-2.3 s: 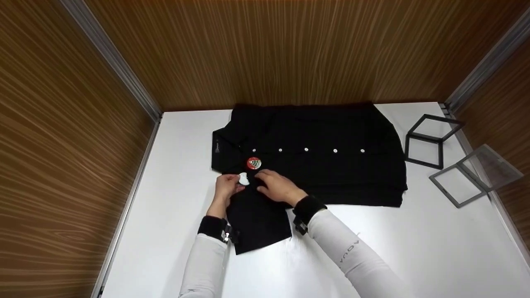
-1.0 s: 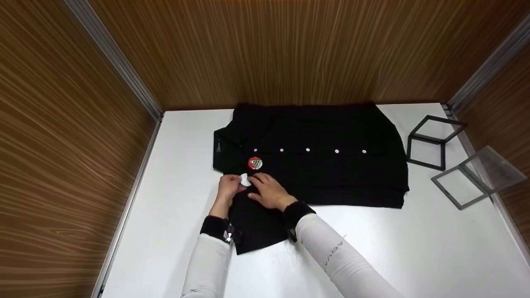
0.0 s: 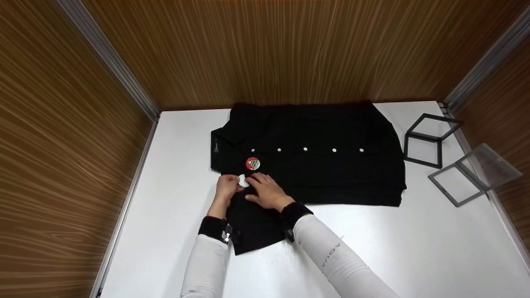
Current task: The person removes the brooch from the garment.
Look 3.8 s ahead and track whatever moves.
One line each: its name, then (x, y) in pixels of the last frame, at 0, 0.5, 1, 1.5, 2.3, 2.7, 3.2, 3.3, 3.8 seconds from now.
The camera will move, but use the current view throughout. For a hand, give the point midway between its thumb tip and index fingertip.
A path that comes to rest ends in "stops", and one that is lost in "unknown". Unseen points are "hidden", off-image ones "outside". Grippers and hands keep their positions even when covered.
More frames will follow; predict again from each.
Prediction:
left hand: (244, 178) (244, 177) (247, 177) (246, 176) (245, 179) (242, 182) (239, 183) stops

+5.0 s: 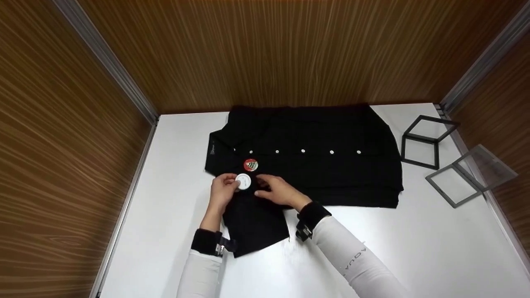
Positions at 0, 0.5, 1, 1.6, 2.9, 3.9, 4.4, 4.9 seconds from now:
round green brooch: (243, 181) (251, 180) (255, 180) (257, 180) (260, 181) (260, 182) (259, 178) (265, 177)
left hand: (243, 177) (251, 176) (256, 176) (257, 176) (260, 178) (260, 177) (258, 175) (263, 176)
right hand: (260, 182) (262, 179) (264, 178) (265, 179) (267, 179) (267, 179) (267, 176) (275, 175)

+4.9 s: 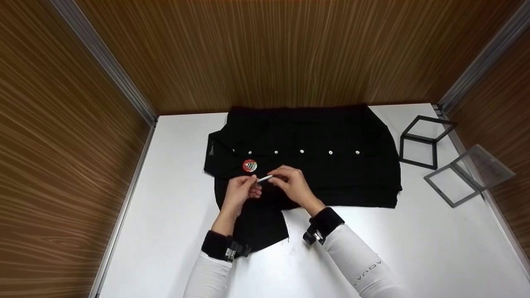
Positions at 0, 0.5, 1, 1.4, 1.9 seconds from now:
round green brooch: (264, 178) (279, 175) (312, 169) (330, 168) (363, 168)
left hand: (263, 177) (266, 181) (257, 182) (257, 185) (255, 187)
right hand: (274, 176) (288, 174) (320, 167) (339, 166) (372, 167)

